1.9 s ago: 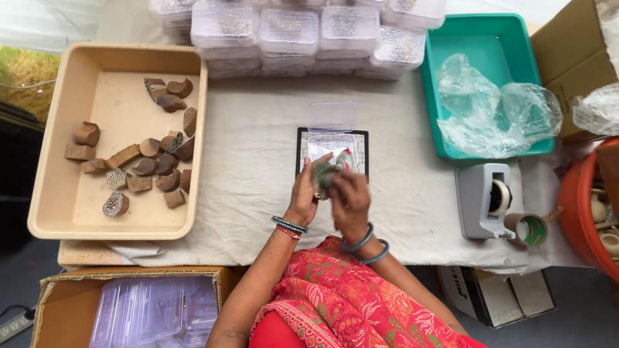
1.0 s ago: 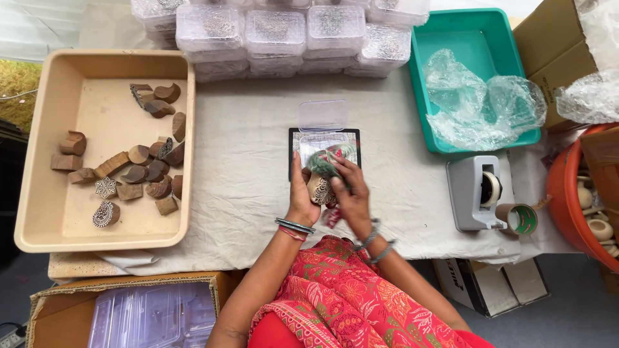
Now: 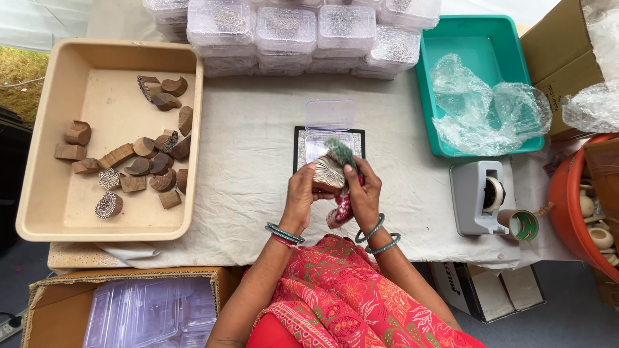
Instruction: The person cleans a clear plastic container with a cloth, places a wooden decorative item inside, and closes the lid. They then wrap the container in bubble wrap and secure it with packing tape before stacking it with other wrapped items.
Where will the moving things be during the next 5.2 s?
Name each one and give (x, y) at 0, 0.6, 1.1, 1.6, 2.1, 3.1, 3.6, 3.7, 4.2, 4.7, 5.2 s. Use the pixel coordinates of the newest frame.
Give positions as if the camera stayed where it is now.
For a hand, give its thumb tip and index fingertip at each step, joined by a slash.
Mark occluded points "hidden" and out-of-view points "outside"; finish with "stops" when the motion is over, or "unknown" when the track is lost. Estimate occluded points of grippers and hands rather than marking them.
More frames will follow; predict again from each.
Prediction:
carved wooden printing block: (327, 176) (317, 152) (342, 181) (332, 178) (325, 175) (324, 162) (324, 163) (327, 164) (329, 179) (328, 155) (328, 154)
red and green patterned cloth: (343, 179) (322, 194) (346, 189) (347, 198) (344, 183) (340, 183) (412, 167) (420, 176) stops
left hand: (310, 165)/(325, 161) (310, 165)/(303, 153) (336, 183)/(328, 173) (323, 174)/(318, 168) (326, 174)/(321, 158) (318, 169)/(311, 159) (313, 170)/(310, 161) (316, 172)/(312, 163) (320, 182)/(318, 174) (315, 182)/(308, 162) (309, 183)/(308, 162)
right hand: (347, 168)/(346, 159) (339, 207)/(332, 195) (361, 162)/(350, 163) (352, 176)/(347, 183) (340, 183)/(348, 166) (337, 184)/(342, 178) (400, 173)/(413, 154) (375, 180)/(387, 155) (328, 196)/(332, 162) (328, 168)/(332, 147) (327, 167)/(334, 150)

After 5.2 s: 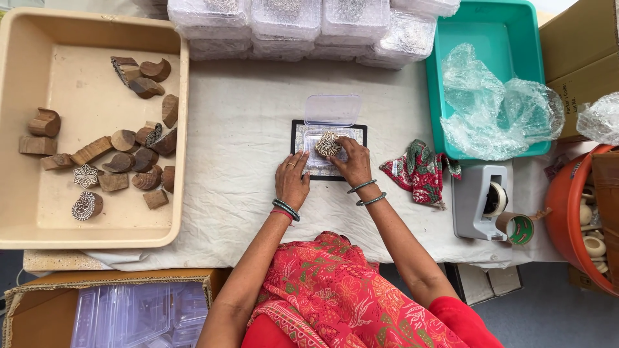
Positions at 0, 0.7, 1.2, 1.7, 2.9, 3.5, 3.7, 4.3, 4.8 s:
clear plastic container with hinged lid: (329, 147) (332, 145) (334, 148) (333, 147) (328, 148) (322, 142) (313, 141) stops
bubble wrap sheet: (471, 83) (471, 83) (471, 83) (471, 83) (471, 83) (471, 83) (471, 83) (512, 80) (415, 186)
left hand: (307, 174)/(307, 152) (304, 167)/(302, 148) (321, 170)/(312, 140) (320, 171)/(314, 143) (325, 168)/(315, 143) (328, 163)/(319, 141) (349, 174)/(341, 154) (333, 212)/(324, 198) (403, 197)/(397, 153)
right hand: (327, 159)/(335, 140) (362, 120)/(361, 120) (349, 164)/(357, 137) (344, 172)/(353, 130) (343, 168)/(353, 138) (463, 173)/(475, 162) (472, 150)/(501, 127) (525, 87)/(542, 83) (438, 187)/(444, 152)

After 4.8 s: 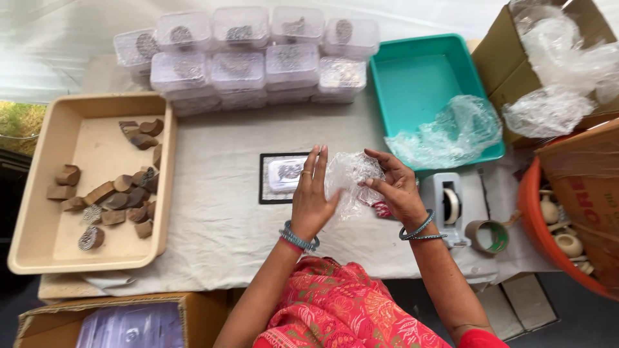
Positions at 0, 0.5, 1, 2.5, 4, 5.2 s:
bubble wrap sheet: (352, 181) (303, 177) (293, 178) (291, 188) (264, 169) (299, 189)
left hand: (342, 191)/(320, 149) (277, 177)/(284, 174) (255, 170)/(259, 168) (276, 208)/(269, 188) (184, 193)/(188, 182) (250, 233)/(245, 233)
right hand: (371, 179)/(371, 149) (363, 172)/(375, 148) (307, 211)/(313, 203) (311, 178)/(310, 169) (328, 185)/(325, 186) (368, 196)/(367, 189)

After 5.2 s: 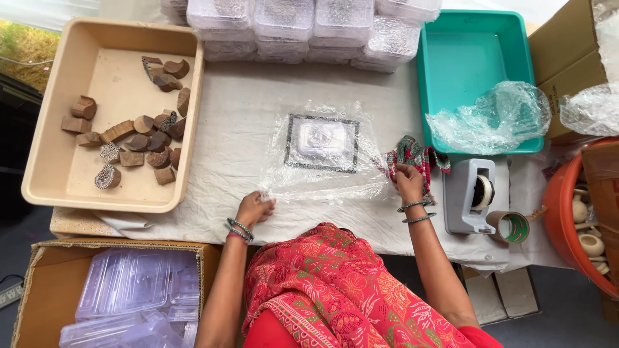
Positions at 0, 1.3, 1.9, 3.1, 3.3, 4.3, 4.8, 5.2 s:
bubble wrap sheet: (324, 157) (330, 146) (329, 143) (323, 144) (320, 141) (325, 143) stops
left hand: (270, 196)/(264, 195) (333, 158)/(334, 129) (299, 114)/(281, 102) (273, 95)/(259, 85) (315, 128)/(312, 108) (316, 161)/(316, 115) (312, 152)/(309, 122) (284, 117)/(285, 131)
right hand: (394, 171)/(393, 165) (357, 100)/(352, 97) (366, 127)/(379, 116) (377, 115)/(381, 111) (342, 127)/(341, 114) (331, 160)/(343, 118) (342, 157)/(351, 126) (371, 116)/(365, 135)

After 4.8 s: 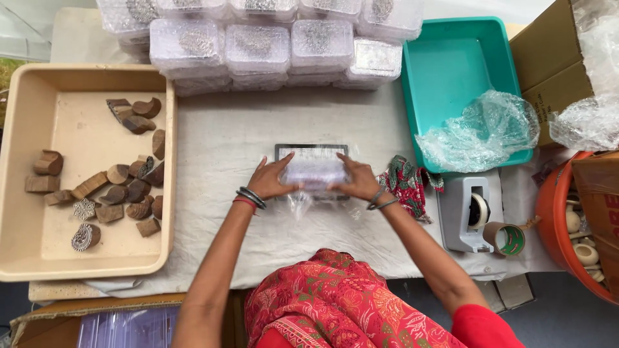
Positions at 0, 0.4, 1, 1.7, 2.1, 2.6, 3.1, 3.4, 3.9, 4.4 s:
carved wooden printing block: (316, 171) (318, 174) (312, 185) (312, 185) (312, 185) (312, 185) hidden hidden hidden hidden
bubble wrap sheet: (315, 177) (311, 173) (315, 180) (314, 179) (312, 172) (309, 165) stops
left hand: (300, 187)/(293, 154) (267, 153)/(269, 162) (266, 221)/(254, 207) (267, 214)/(249, 197) (239, 201)/(234, 191) (317, 233)/(314, 212) (311, 211)/(310, 187) (304, 202)/(297, 180) (318, 207)/(318, 185) (317, 204)/(318, 183)
right hand: (331, 188)/(338, 153) (357, 141)/(352, 157) (382, 198)/(386, 185) (328, 227)/(327, 223) (348, 207)/(346, 203) (335, 158)/(340, 166) (321, 193)/(319, 180) (324, 197)/(324, 175) (325, 145)/(324, 133) (318, 142)/(320, 138)

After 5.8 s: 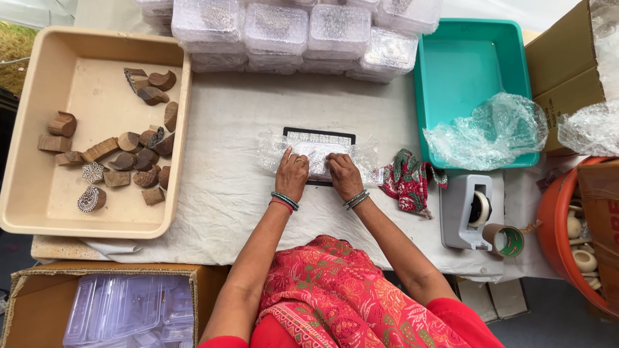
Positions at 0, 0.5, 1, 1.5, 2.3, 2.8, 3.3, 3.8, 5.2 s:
left hand: (309, 175)/(306, 161) (304, 168)/(321, 154) stops
right hand: (330, 167)/(329, 163) (330, 176)/(325, 162) (347, 185)/(344, 171) (339, 181)/(334, 171) (342, 172)/(340, 160) (336, 168)/(340, 170) (333, 166)/(339, 166) (334, 166)/(336, 166) (360, 191)/(353, 180)

